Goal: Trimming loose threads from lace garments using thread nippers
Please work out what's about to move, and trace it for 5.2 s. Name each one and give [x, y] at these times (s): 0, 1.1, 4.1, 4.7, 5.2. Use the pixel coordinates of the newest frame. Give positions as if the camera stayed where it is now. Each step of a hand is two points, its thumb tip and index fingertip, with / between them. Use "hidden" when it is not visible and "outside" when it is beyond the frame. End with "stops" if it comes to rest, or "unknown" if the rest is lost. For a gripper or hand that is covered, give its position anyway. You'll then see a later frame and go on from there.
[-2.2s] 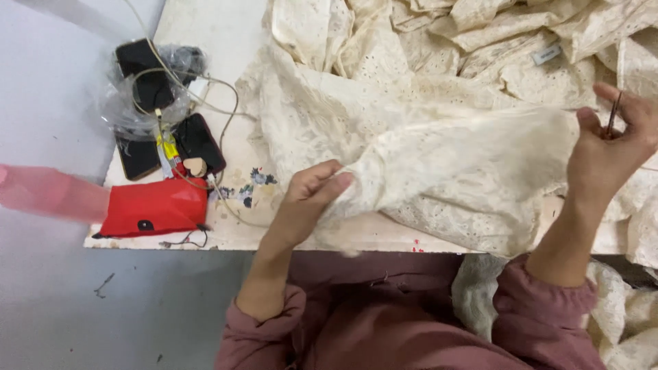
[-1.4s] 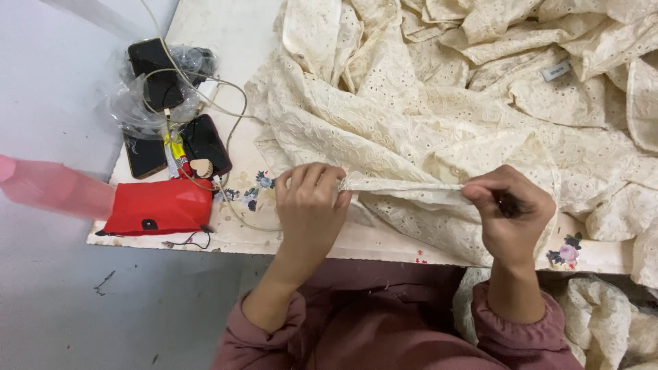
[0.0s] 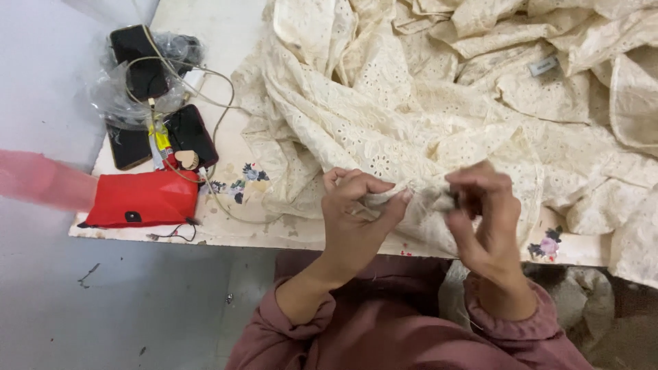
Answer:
cream eyelet lace garment: [406, 154] [412, 151] [410, 172] [401, 187] [440, 113]
dark metal thread nippers: [456, 199] [474, 209] [622, 267] [570, 154] hidden
left hand: [410, 197]/[395, 197] [405, 202]/[401, 227] [255, 149]/[262, 159] [298, 180]/[289, 172] [246, 17]/[256, 36]
right hand: [454, 238]/[447, 193] [467, 231]/[468, 203] [583, 269]/[593, 274] [527, 145]/[515, 148] unknown

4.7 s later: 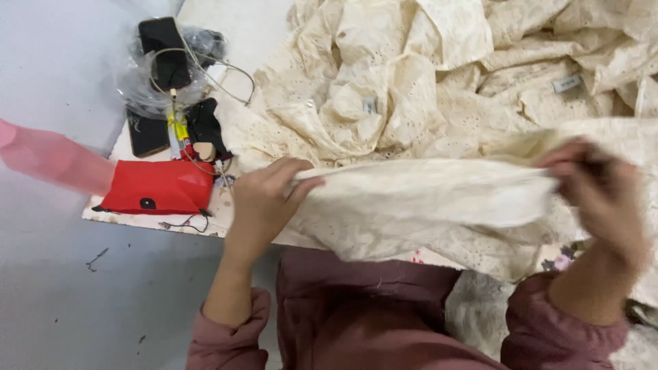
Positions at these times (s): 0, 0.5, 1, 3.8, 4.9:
cream eyelet lace garment: [422, 190] [467, 120] [459, 146] [422, 141] [418, 166]
dark metal thread nippers: [596, 170] hidden hidden [484, 249] [613, 158]
left hand: [320, 176]/[312, 167] [283, 12]/[291, 31] [330, 173]/[343, 168] [317, 24]/[313, 7] [262, 150]/[258, 139]

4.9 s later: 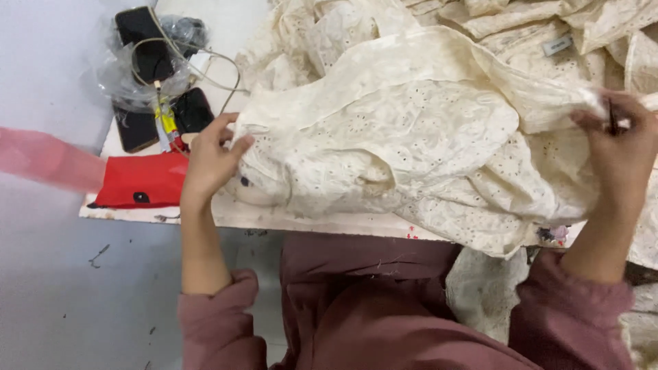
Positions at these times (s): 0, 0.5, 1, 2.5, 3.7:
cream eyelet lace garment: [411, 139] [428, 123] [437, 180] [436, 178] [547, 308]
left hand: [251, 133]/[245, 122] [181, 94]/[187, 72] [345, 149]/[294, 115] [355, 157]/[345, 142] [383, 160]/[371, 123]

